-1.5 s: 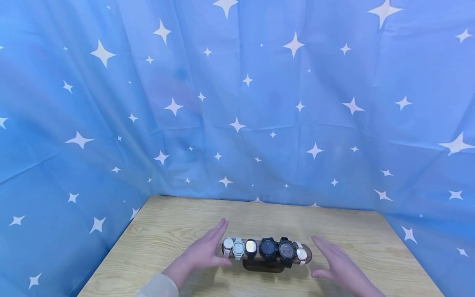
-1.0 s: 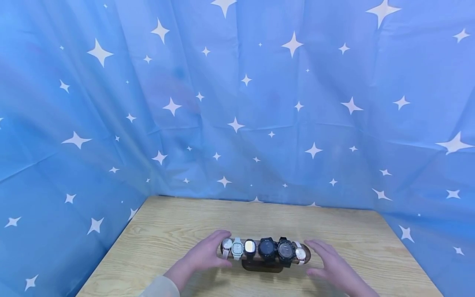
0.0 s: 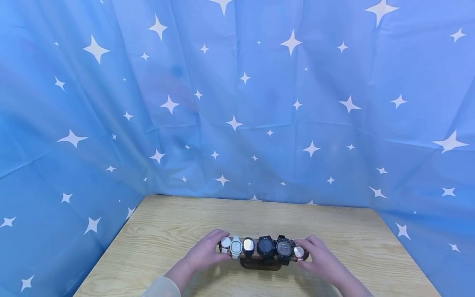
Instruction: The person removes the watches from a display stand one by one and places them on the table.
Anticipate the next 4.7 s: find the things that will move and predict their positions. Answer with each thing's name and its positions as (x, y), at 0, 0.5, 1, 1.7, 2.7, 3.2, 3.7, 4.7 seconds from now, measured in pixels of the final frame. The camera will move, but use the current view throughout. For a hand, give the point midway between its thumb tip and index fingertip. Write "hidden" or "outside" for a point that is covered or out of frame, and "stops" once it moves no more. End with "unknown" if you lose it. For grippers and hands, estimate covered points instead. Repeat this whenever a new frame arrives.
white-dial watch with rose-gold and white band: (298, 252) (307, 254) (310, 256) (318, 265) (304, 288) stops
right hand: (302, 254) (310, 256) (314, 259) (320, 269) (318, 291) (319, 293) (316, 263) (296, 252)

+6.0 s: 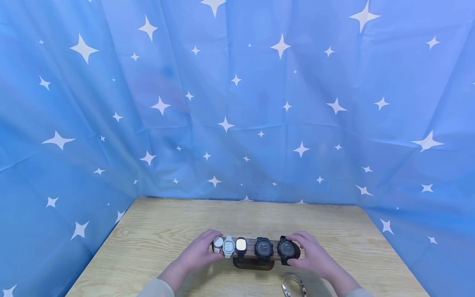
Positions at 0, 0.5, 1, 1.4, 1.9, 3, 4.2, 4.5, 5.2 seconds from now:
black chunky sports watch: (286, 249) (290, 250) (295, 250) (303, 254) (306, 262) (287, 276) (270, 285) stops
right hand: (292, 250) (291, 251) (296, 251) (304, 255) (309, 264) (294, 276) (279, 288) (280, 282) (281, 259)

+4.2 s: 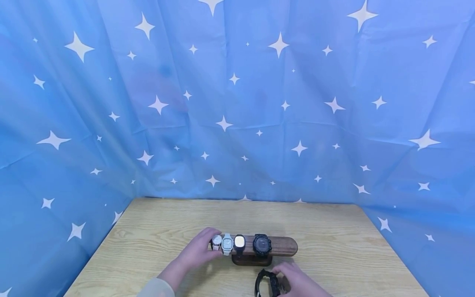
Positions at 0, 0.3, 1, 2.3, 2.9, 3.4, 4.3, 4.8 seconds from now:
black round digital watch: (262, 244) (262, 244) (262, 244) (264, 245) (276, 246) (280, 246) (289, 247) (301, 251)
right hand: (278, 287) (279, 281) (280, 258) (268, 245) (279, 246) (284, 247) (289, 248) (301, 251)

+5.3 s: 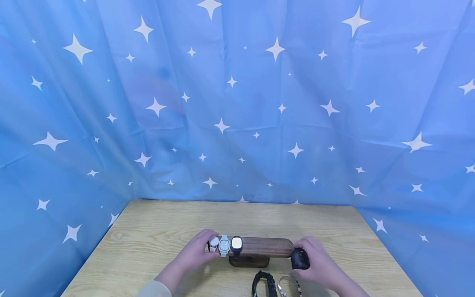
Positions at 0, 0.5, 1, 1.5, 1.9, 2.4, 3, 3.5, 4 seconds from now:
black round digital watch: (300, 259) (290, 263) (274, 263) (260, 268) (247, 273) (241, 279) (239, 282) stops
right hand: (300, 260) (289, 264) (275, 264) (262, 269) (252, 276) (246, 279) (244, 285) (246, 288) (247, 280)

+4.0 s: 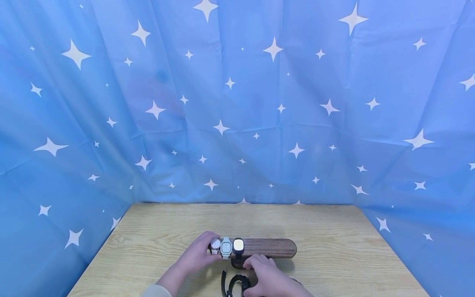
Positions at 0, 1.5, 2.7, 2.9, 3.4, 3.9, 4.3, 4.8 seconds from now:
white-dial watch with silver band: (215, 244) (215, 244) (215, 244) (215, 244) (211, 245) (205, 253) (204, 263) (205, 276)
left hand: (227, 248) (227, 248) (224, 248) (224, 248) (218, 249) (212, 257) (212, 267) (213, 281)
right hand: (249, 283) (269, 248) (281, 248) stops

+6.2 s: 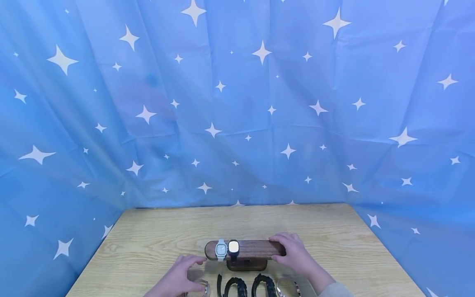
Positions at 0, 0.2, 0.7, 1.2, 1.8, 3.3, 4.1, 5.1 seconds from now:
pale blue square digital watch: (221, 250) (221, 250) (221, 250) (221, 250) (221, 249) (219, 250) (211, 251) (213, 251)
left hand: (211, 275) (210, 268) (215, 255) (228, 248) (232, 252) (230, 253) (220, 251) (220, 253)

